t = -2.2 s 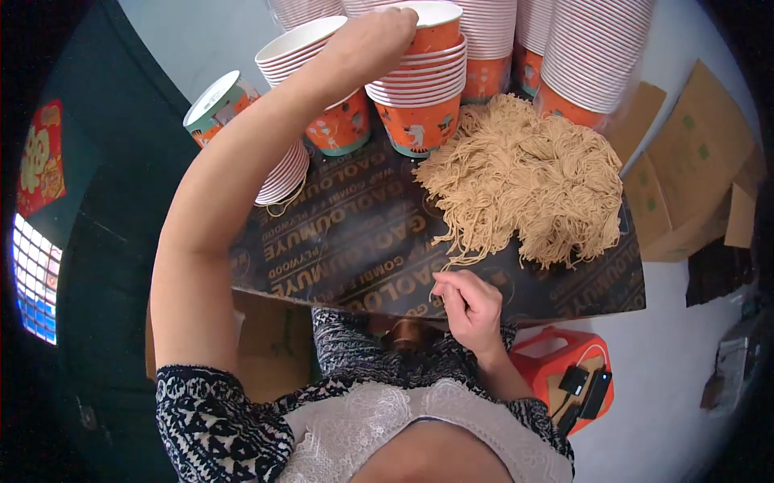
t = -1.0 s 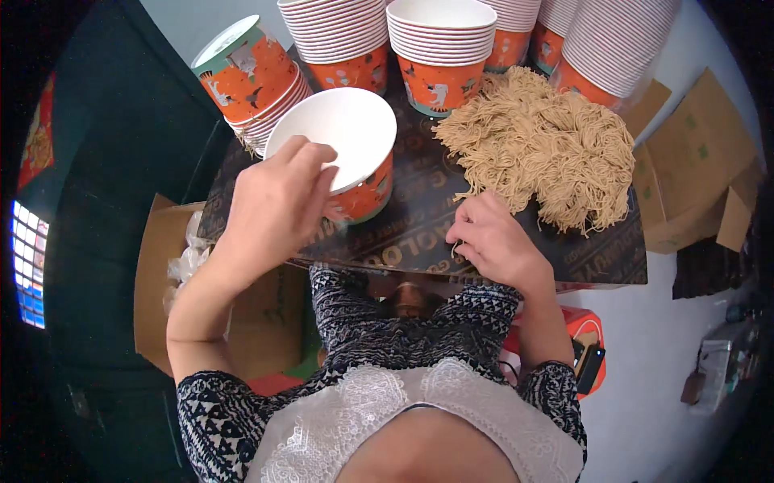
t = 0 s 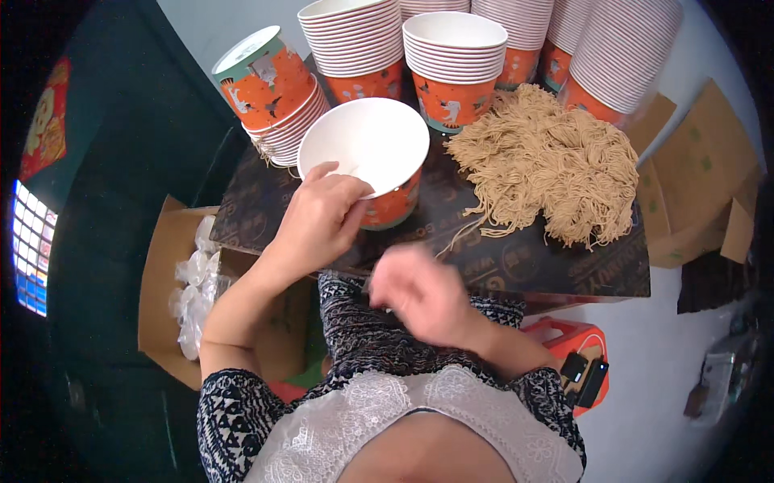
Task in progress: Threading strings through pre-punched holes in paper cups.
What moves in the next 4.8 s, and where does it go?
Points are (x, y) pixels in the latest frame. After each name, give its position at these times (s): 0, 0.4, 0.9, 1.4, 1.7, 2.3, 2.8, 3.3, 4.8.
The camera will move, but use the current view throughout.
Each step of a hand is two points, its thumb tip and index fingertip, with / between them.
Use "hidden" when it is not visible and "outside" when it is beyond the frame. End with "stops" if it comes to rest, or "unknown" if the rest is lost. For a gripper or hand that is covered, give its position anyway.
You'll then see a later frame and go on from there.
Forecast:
orange paper cup: (366, 161) (369, 167) (369, 167) (370, 166) (366, 167) (361, 174) (359, 178) (368, 176) (376, 172)
tan twine string: (455, 242) (416, 208) (410, 204) (406, 199) (408, 203) (400, 208) (409, 189) (422, 185) (427, 194)
left hand: (361, 205)/(365, 195) (362, 190)/(358, 181) (369, 179)/(374, 178) (395, 200)/(407, 194) (390, 190)/(386, 191) (387, 190)/(385, 196) (404, 192)/(400, 201) (421, 211)/(421, 207) (415, 211)/(414, 201)
right hand: (381, 291)/(383, 278) (422, 209)/(436, 186) (412, 205)/(427, 185) (408, 203)/(423, 181) (412, 219)/(424, 198) (413, 206)/(410, 198) (425, 191)/(421, 182) (425, 177)/(422, 168) (428, 212)/(427, 202)

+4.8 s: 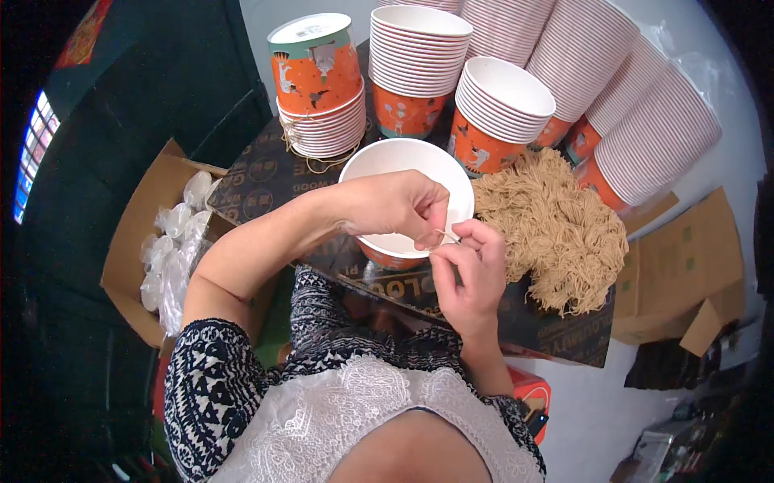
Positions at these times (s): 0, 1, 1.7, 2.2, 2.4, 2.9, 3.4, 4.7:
tan twine string: (445, 235) (443, 230) (433, 243) (436, 244) (436, 247) (435, 238) (435, 243) (431, 254)
left hand: (430, 247)/(432, 239) (427, 252)/(424, 243) (420, 236)/(414, 230) (420, 235)/(424, 227) (420, 249)/(425, 240) (430, 246)/(429, 236) (428, 239)/(427, 236) (407, 238)/(409, 223)
right hand: (439, 251)/(444, 244) (446, 246)/(438, 232) (444, 255)/(444, 255) (447, 248)/(453, 242) (444, 244)/(451, 242) (436, 242)/(446, 242) (433, 248)/(442, 242) (444, 269)/(445, 268)

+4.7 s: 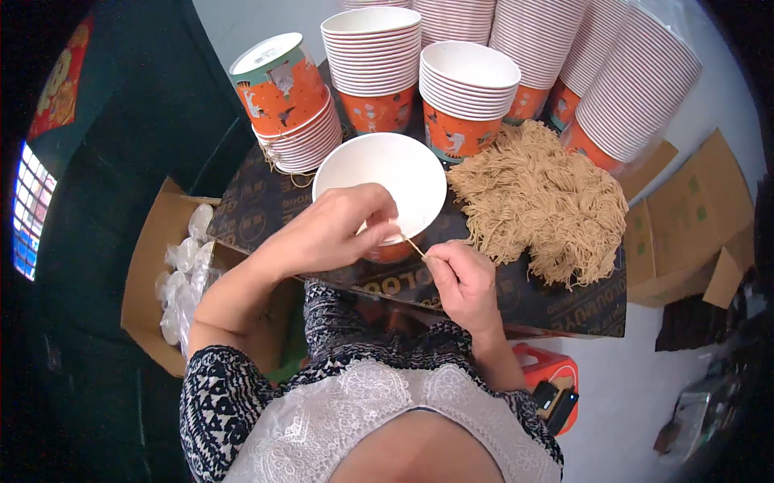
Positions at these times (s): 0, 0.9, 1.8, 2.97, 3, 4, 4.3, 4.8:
orange paper cup: (381, 194) (368, 194) (393, 199) (410, 280) (410, 281) (412, 270) (426, 237) (429, 203)
tan twine string: (414, 246) (440, 260) (460, 217) (434, 217) (434, 217) (418, 212) (456, 178) (479, 167)
left hand: (387, 234)/(386, 219) (288, 172)/(320, 152) (364, 173)/(366, 173) (381, 216)/(401, 221) (380, 215)/(400, 219) (384, 239)/(396, 239) (382, 227)/(396, 223) (370, 242)/(381, 231)
right hand: (429, 258)/(430, 258) (486, 308)/(477, 310) (553, 328)/(509, 312) (464, 219)/(459, 218) (464, 218)/(459, 217) (476, 212)/(468, 214) (488, 212)/(485, 211) (455, 244)/(457, 242)

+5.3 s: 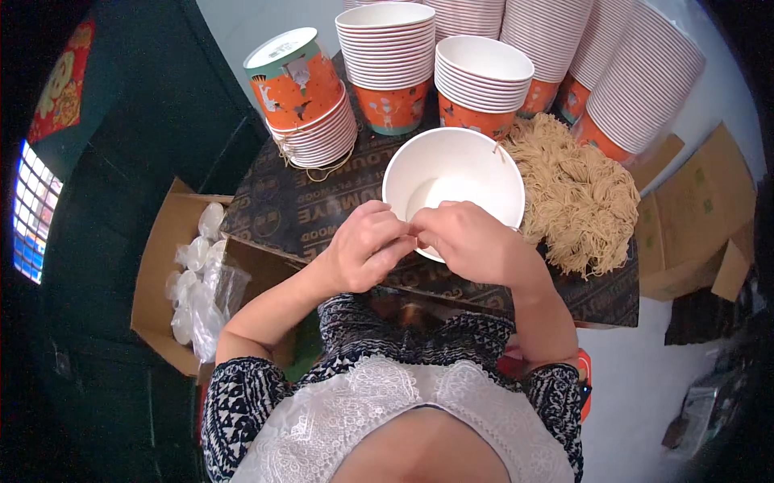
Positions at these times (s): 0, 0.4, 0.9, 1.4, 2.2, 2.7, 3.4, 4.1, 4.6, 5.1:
orange paper cup: (453, 196) (448, 191) (453, 190) (457, 186) (450, 187) (457, 187) (440, 192) (415, 188) (415, 185) (421, 191)
tan twine string: (498, 152) (490, 146) (492, 146) (496, 143) (497, 144) (497, 145) (472, 141) (476, 218) (481, 223) (459, 237)
left hand: (399, 252)/(410, 241) (401, 250)/(406, 238) (405, 247)/(414, 242) (402, 221)/(412, 210) (344, 133)/(386, 141) (367, 94)/(387, 103) (379, 217)/(390, 206) (437, 251)/(429, 235) (450, 259)/(442, 257) (398, 208)/(395, 207)
right hand: (424, 240)/(421, 236) (415, 235)/(413, 232) (422, 229)/(421, 232) (432, 187)/(431, 190) (449, 169)/(444, 164) (516, 192)/(501, 183) (568, 222)/(578, 188) (477, 239)/(475, 227) (460, 260)/(466, 245) (467, 245)/(472, 249)

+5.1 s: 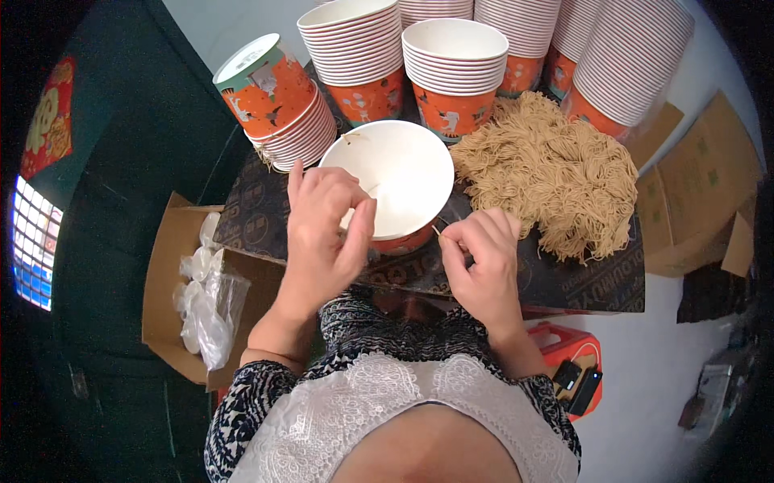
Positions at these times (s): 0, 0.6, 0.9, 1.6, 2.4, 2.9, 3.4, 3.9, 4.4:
orange paper cup: (389, 187) (390, 187) (387, 186) (388, 186) (387, 185) (383, 184) (386, 188) (379, 195) (377, 198)
tan twine string: (438, 231) (435, 228) (435, 225) (440, 229) (431, 223) (428, 221) (452, 187) (441, 199) (438, 199)
left hand: (368, 207)/(364, 207) (387, 196)/(390, 188) (400, 206)/(404, 196) (403, 213)/(412, 202) (412, 218)/(427, 206) (411, 216)/(411, 218) (408, 213)/(401, 210) (417, 222)/(405, 227) (424, 222)/(420, 227)
right hand: (448, 238)/(453, 242) (442, 236)/(449, 239) (438, 233)/(445, 235) (447, 239)/(453, 244) (434, 230)/(444, 235) (437, 227)/(443, 225) (450, 167)/(449, 159) (440, 172)/(429, 164) (435, 178)/(425, 166)

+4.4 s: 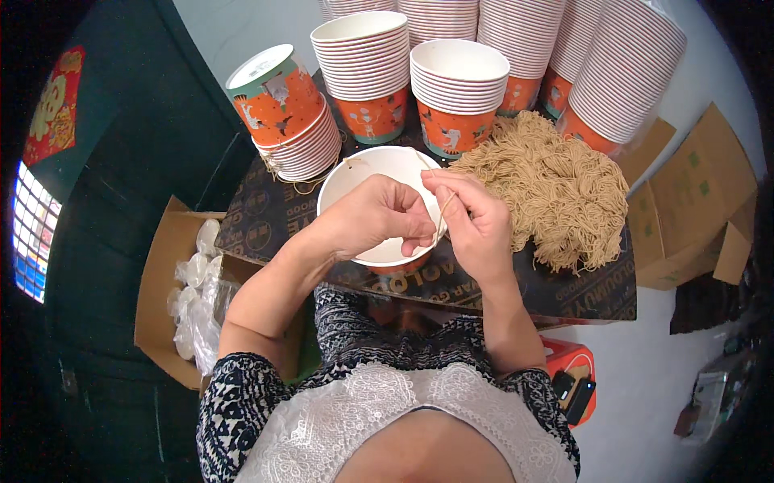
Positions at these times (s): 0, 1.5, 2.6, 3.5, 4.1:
tan twine string: (441, 211) (432, 192) (435, 192) (436, 188) (433, 179)
left hand: (428, 232)/(424, 237) (444, 225)/(438, 234) (440, 239)/(435, 238) (446, 232)/(443, 232) (445, 229)/(442, 229)
right hand: (440, 191)/(430, 180) (443, 236)/(456, 228) (456, 227)/(457, 228) (457, 234)/(459, 222) (447, 236)/(445, 223)

